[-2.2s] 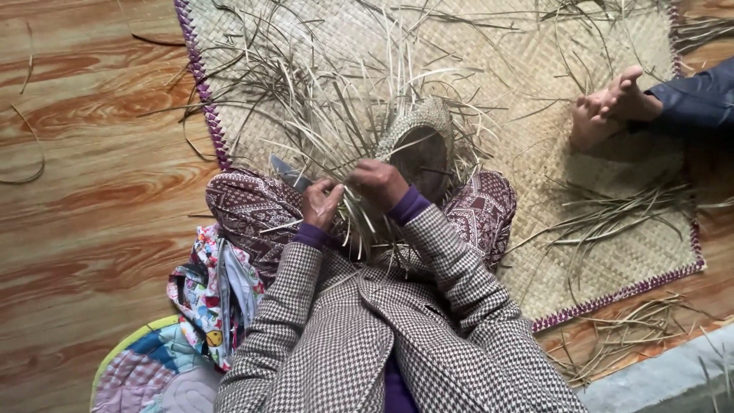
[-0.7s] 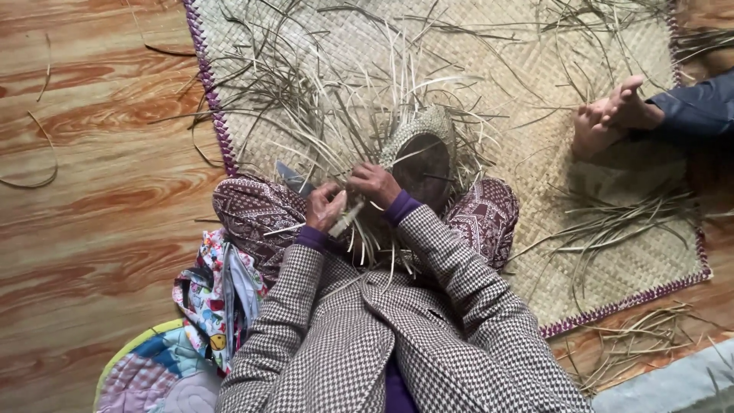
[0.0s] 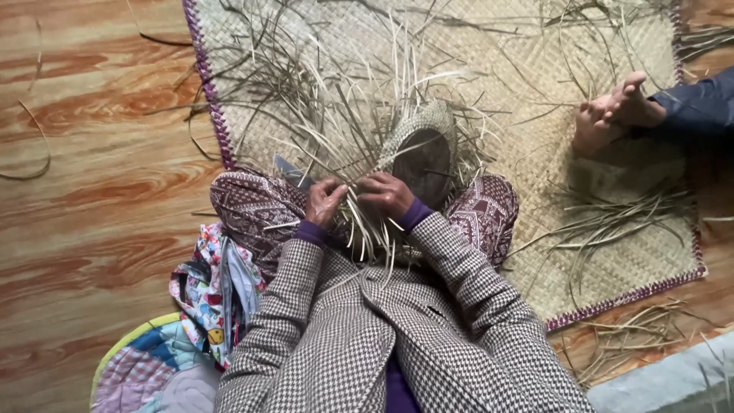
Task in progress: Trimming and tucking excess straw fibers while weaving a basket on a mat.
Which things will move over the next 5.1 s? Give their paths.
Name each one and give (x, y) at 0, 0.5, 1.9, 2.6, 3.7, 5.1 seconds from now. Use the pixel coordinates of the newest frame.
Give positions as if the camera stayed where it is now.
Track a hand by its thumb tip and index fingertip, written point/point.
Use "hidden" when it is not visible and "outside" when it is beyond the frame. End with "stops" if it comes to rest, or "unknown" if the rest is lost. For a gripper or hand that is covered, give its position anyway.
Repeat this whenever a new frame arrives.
left hand: (348, 188)/(348, 193) (348, 190)/(347, 193) (341, 185)/(333, 182) (356, 189)/(351, 191) (284, 205)/(290, 210) (349, 187)/(349, 188)
right hand: (357, 201)/(360, 198) (354, 188)/(356, 185) (351, 174)/(353, 177) (354, 186)/(357, 184) (356, 185)/(362, 184) (391, 160)/(389, 163)

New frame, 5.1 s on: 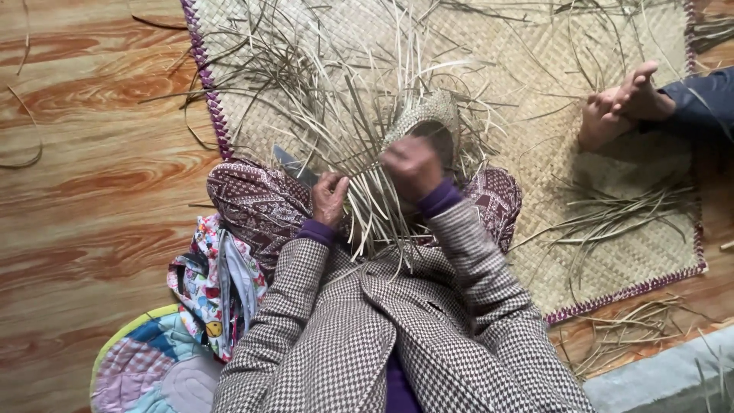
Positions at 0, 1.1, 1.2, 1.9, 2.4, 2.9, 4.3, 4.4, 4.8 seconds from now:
right hand: (391, 154)/(389, 157) (354, 180)/(359, 180) (354, 179)/(359, 180) (344, 174)/(351, 175) (357, 187)/(356, 187) (353, 171)/(349, 162) (356, 196)/(358, 191) (351, 190)/(356, 187) (355, 179)/(357, 175)

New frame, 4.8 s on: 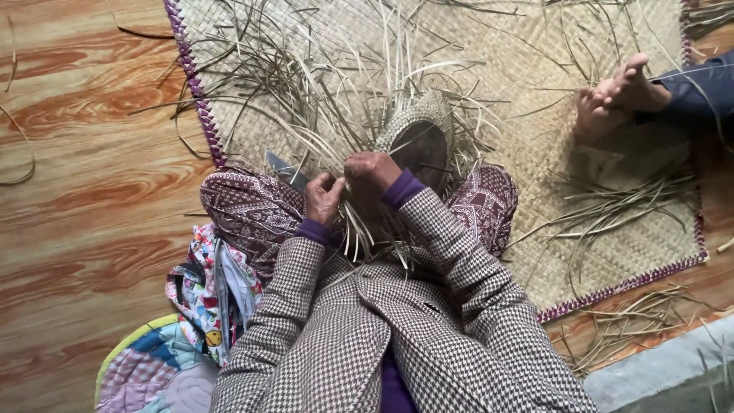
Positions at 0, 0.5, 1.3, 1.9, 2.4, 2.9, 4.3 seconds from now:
left hand: (340, 181)/(340, 182) (347, 178)/(344, 186) (350, 180)/(347, 178) (355, 177)/(355, 180) (355, 176)/(353, 176) (356, 175)/(353, 174) (357, 182)/(354, 182)
right hand: (350, 176)/(351, 172) (351, 185)/(354, 185) (353, 170)/(348, 164) (349, 168)/(354, 170) (390, 171)/(398, 170) (375, 188)/(387, 172) (356, 185)/(357, 182)

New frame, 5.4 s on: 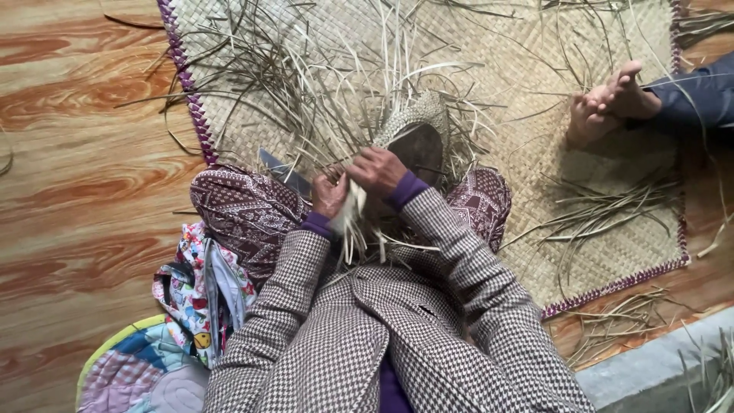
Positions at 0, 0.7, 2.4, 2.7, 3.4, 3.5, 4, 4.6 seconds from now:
left hand: (349, 176)/(349, 176) (349, 169)/(347, 166) (341, 160)/(351, 153) (363, 163)/(357, 161) (316, 152)/(354, 146) (318, 153)/(349, 145) (371, 159)/(363, 162) (363, 159)/(355, 158)
right hand: (350, 167)/(358, 169) (355, 168)/(361, 166) (354, 155)/(356, 148) (366, 165)/(367, 162) (363, 154)/(365, 151) (361, 156)/(361, 150) (368, 167)/(370, 170) (388, 131)/(393, 130)

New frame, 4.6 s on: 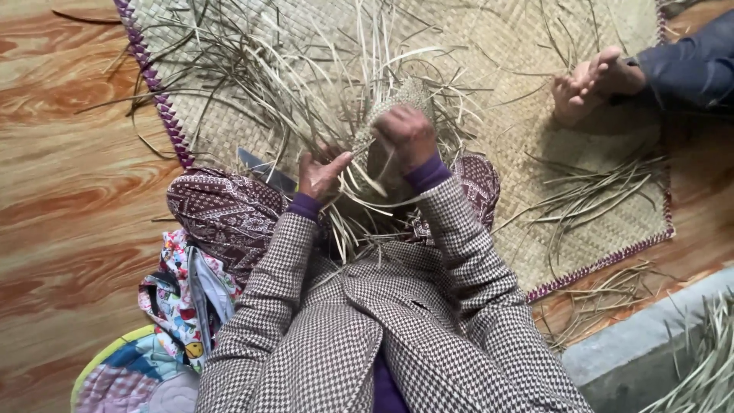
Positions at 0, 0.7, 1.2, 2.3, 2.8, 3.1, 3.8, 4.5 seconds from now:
left hand: (350, 154)/(342, 153) (349, 153)/(340, 144) (353, 157)/(344, 154) (342, 146)/(334, 158) (331, 169)/(321, 166) (337, 164)/(331, 162) (300, 179)/(297, 172) (306, 194)/(300, 194)
right hand: (374, 126)/(379, 124) (362, 177)/(375, 171) (367, 214)/(365, 211) (338, 213)/(325, 203) (347, 225)/(336, 217) (361, 222)/(352, 219) (474, 215)/(483, 201) (482, 250)/(486, 252)

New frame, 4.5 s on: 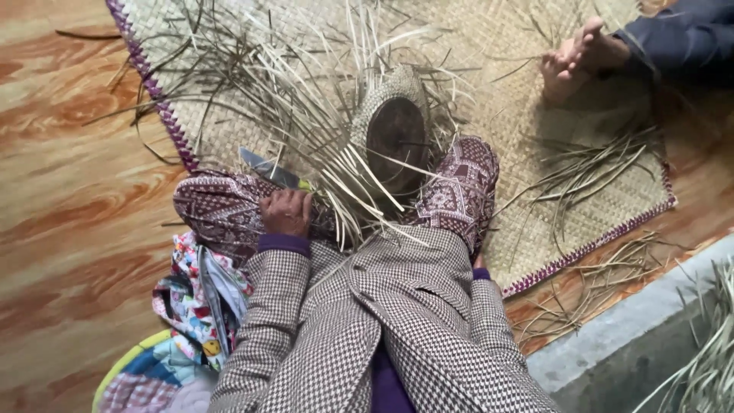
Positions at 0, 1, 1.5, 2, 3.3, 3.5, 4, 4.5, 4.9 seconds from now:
long straw strand: hidden hidden hidden hidden hidden (223, 126) (173, 110) (218, 104) (332, 207)
left hand: (310, 194)/(305, 194) (311, 194)/(308, 192) (316, 178)/(310, 171) (328, 166)/(324, 170) (271, 139)/(275, 145) (222, 127)/(226, 124) (187, 155)/(188, 147) (254, 197)/(259, 190) (341, 214)/(344, 218)
right hand: (489, 238)/(494, 240) (476, 240)/(492, 238) (476, 181)/(487, 164) (361, 135)/(344, 127) (337, 199)/(324, 193) (338, 199)/(324, 193) (343, 203)/(328, 197) (354, 190)/(339, 184) (350, 215)/(338, 206)

